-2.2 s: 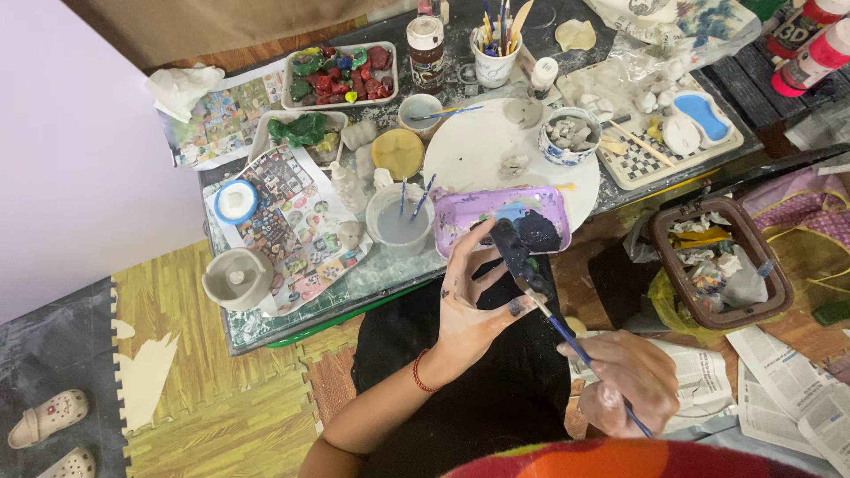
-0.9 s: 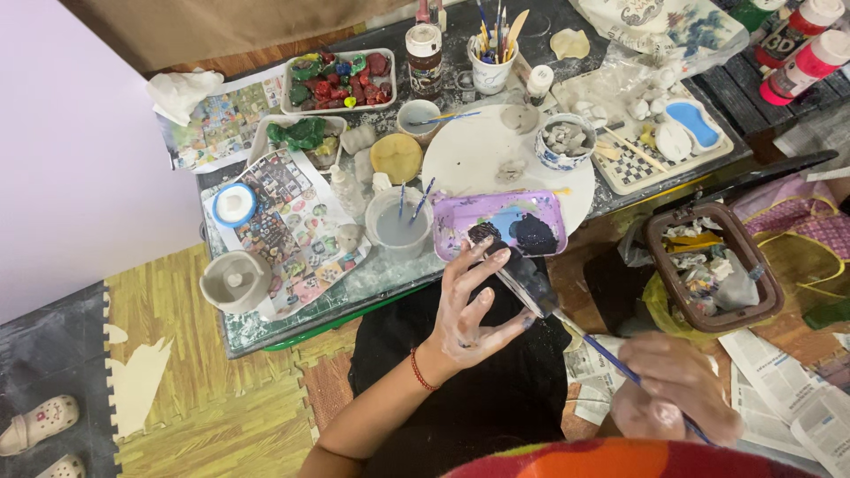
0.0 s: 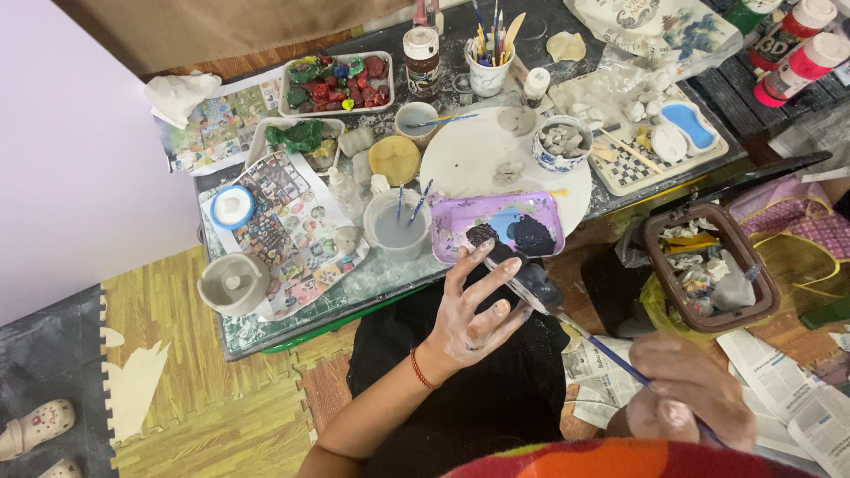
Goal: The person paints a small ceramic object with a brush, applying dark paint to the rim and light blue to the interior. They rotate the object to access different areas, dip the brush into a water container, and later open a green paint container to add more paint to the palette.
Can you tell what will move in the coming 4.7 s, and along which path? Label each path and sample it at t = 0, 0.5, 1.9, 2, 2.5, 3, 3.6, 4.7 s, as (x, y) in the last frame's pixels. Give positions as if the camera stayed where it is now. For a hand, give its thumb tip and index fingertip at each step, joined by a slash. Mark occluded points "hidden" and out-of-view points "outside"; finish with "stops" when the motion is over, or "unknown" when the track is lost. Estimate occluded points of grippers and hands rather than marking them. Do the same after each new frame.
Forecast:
small ceramic pond dish with dark rim and blue center: (526, 279) (527, 279) (524, 286) (524, 286) (527, 287) (529, 289) (542, 326) (524, 319)
long blue-handled paintbrush: (635, 374) (622, 367) (631, 367) (638, 383) (620, 378) (612, 377) (695, 359) (616, 363)
left hand: (530, 306)/(509, 300) (529, 306)/(514, 301) (521, 303)/(508, 319) (518, 303)/(512, 321) (522, 302)/(518, 322) (523, 301)/(520, 321) (521, 382)/(501, 233) (478, 343)/(520, 241)
right hand: (660, 385)/(654, 378) (642, 386)/(642, 374) (652, 379)/(651, 367) (657, 398)/(648, 372) (633, 391)/(617, 384) (612, 381)/(608, 378) (719, 356)/(713, 344) (611, 345)/(632, 367)

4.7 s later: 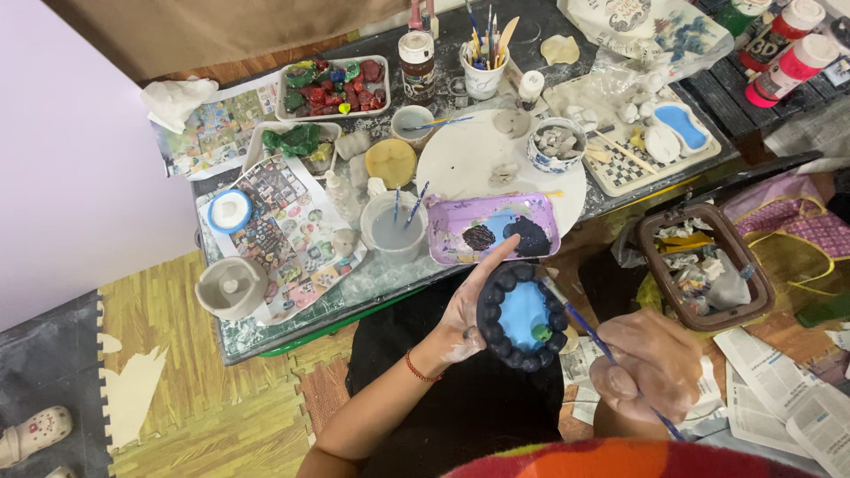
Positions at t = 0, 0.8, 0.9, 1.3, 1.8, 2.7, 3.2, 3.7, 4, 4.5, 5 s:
long blue-handled paintbrush: (612, 358) (665, 312) (669, 291) (692, 293) (667, 326) (637, 338) (638, 344) (612, 339) (629, 335) (670, 332) (647, 335)
left hand: (476, 339)/(517, 239) (466, 329)/(525, 241) (469, 325)/(524, 241) (468, 322)/(529, 247) (464, 315)/(530, 250) (461, 305)/(523, 273) (457, 302)/(518, 268) (459, 301)/(526, 265) (459, 298)/(518, 266) (468, 308)/(519, 259) (476, 316)/(524, 260)
right hand: (608, 340)/(628, 363) (656, 301)/(656, 289) (654, 282)/(659, 273) (676, 286)/(685, 271) (655, 315)/(647, 297) (629, 329)/(617, 318) (630, 336)/(618, 316) (606, 337)/(605, 316) (621, 326)/(617, 307) (675, 325)/(668, 311) (652, 340)/(630, 317)

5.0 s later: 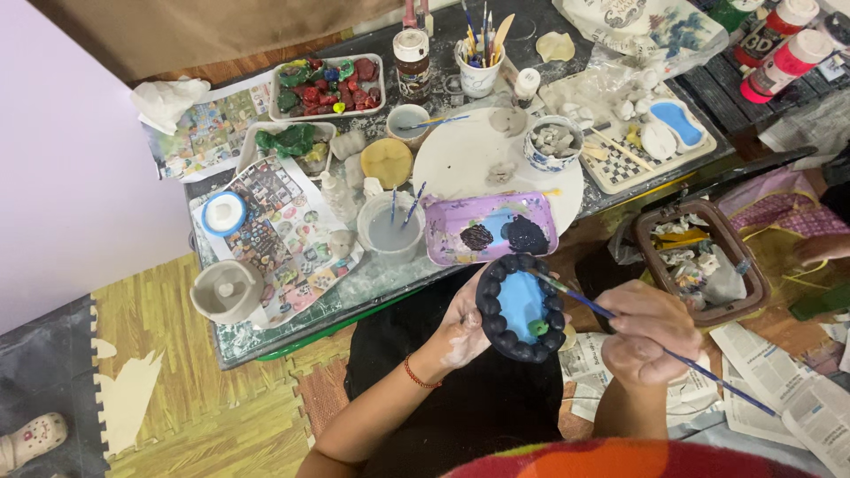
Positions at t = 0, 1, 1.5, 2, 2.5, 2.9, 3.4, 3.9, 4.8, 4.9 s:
long blue-handled paintbrush: (643, 335) (655, 337) (663, 350) (676, 347) (686, 337) (697, 357) (625, 383) (619, 382) (670, 379) (667, 374)
left hand: (471, 320)/(519, 261) (493, 335)/(517, 260) (502, 339)/(514, 253) (508, 342)/(513, 253) (482, 318)/(510, 246) (478, 318)/(512, 245) (493, 339)/(495, 248) (495, 345)/(493, 249) (502, 350)/(491, 249) (500, 350)/(489, 250)
right hand: (648, 340)/(626, 316) (652, 340)/(642, 311) (668, 350)/(653, 327) (671, 341)/(655, 318) (691, 334)/(678, 320) (700, 351)/(691, 346) (630, 376)/(619, 381) (607, 372)/(619, 381) (674, 391)/(660, 354) (666, 386)/(646, 351)

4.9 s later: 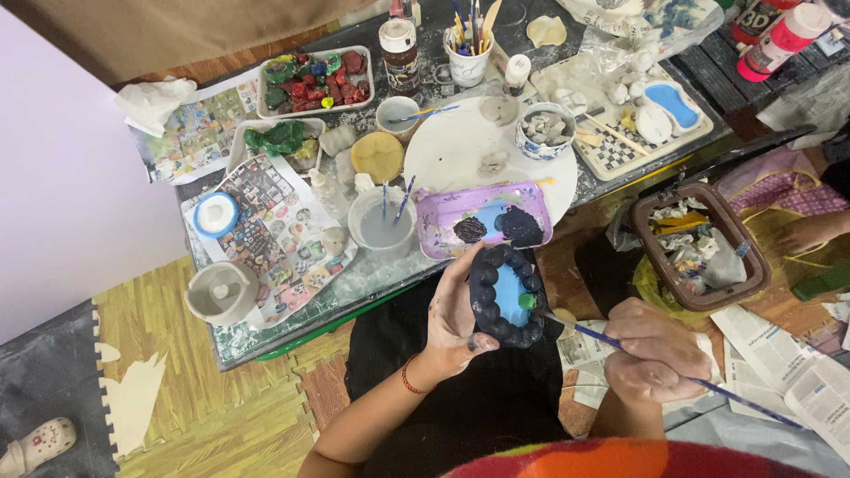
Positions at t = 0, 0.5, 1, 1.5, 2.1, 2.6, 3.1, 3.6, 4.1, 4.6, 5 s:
small ceramic pond dish with dark rim and blue center: (509, 296) (502, 286) (489, 269) (453, 240) (460, 245) (459, 256) (470, 254) (473, 256) (470, 254) stops
long blue-handled paintbrush: (663, 366) (678, 349) (593, 380) (582, 238) (581, 240) (608, 258) (595, 338) (608, 334) (636, 317) (585, 336) (600, 360)
left hand: (491, 347)/(480, 245) (473, 324)/(480, 238) (442, 284)/(483, 232) (412, 262)/(449, 214) (407, 253)/(470, 217) (402, 261)/(483, 230) (417, 263)/(484, 226) (420, 257)/(488, 227) (419, 256)/(485, 228) (429, 277)/(467, 232) (465, 302)/(424, 224)
right hand: (662, 379)/(642, 343) (675, 347)/(670, 334) (611, 394)/(614, 369) (567, 228)/(564, 227) (564, 230)/(562, 238) (615, 247)/(601, 248) (592, 337)/(588, 323) (609, 339)/(605, 319) (650, 317)/(647, 303) (593, 348)/(598, 327) (615, 362)/(611, 344)

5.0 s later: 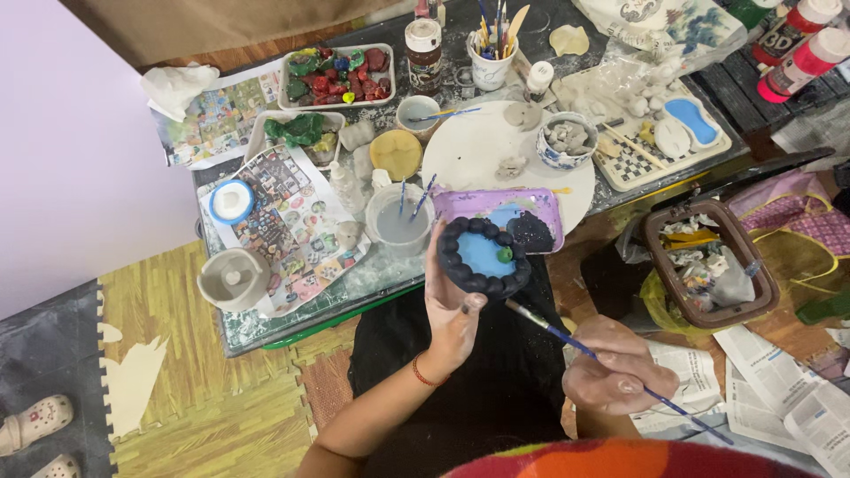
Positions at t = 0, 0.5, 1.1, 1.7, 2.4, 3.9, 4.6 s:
small ceramic pond dish with dark rim and blue center: (483, 256) (501, 274) (515, 289) (531, 309) (541, 314) (538, 315) (545, 321)
long blue-handled paintbrush: (614, 368) (584, 365) (637, 381) (644, 395) (614, 400) (674, 399) (703, 394)
left hand: (483, 301)/(443, 221) (526, 323)/(448, 247) (526, 308)/(491, 320) (535, 325)/(500, 367) (529, 321)/(510, 380) (523, 382)/(521, 383) (522, 318)/(547, 402)
right hand: (630, 370)/(625, 352) (581, 366)/(584, 356) (700, 429)/(675, 381) (598, 375)/(668, 388) (603, 391)/(632, 407) (730, 436)/(712, 395) (708, 387)/(691, 371)

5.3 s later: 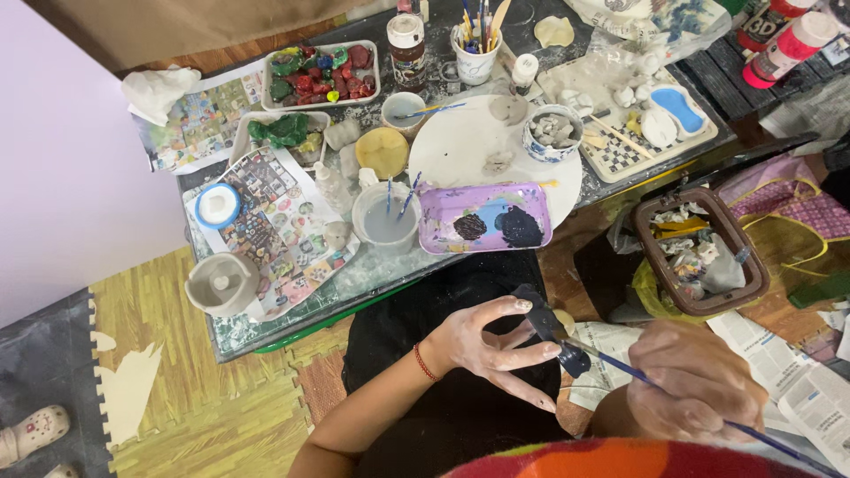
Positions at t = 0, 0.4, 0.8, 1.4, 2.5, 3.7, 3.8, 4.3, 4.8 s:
small ceramic pond dish with dark rim and blue center: (551, 329) (551, 331) (552, 326) (457, 246) (445, 262) (465, 298) (465, 298) (468, 298) (479, 301)
long blue-handled paintbrush: (685, 398) (664, 389) (688, 376) (599, 215) (586, 235) (602, 383) (609, 390) (595, 394) (584, 393)
left hand: (515, 308)/(552, 401) (520, 312)/(557, 405) (523, 318)/(556, 389) (426, 272)/(454, 222) (394, 256)/(494, 233) (410, 297)/(498, 234) (411, 299)/(498, 233) (414, 307)/(494, 229) (419, 316)/(489, 227)
right hand: (689, 400)/(675, 378) (640, 378)/(625, 356) (689, 380)/(682, 359) (594, 204)/(598, 212) (588, 229)/(586, 232) (626, 387)/(626, 376) (608, 379)/(615, 371) (585, 379)/(596, 377) (565, 380)/(578, 387)

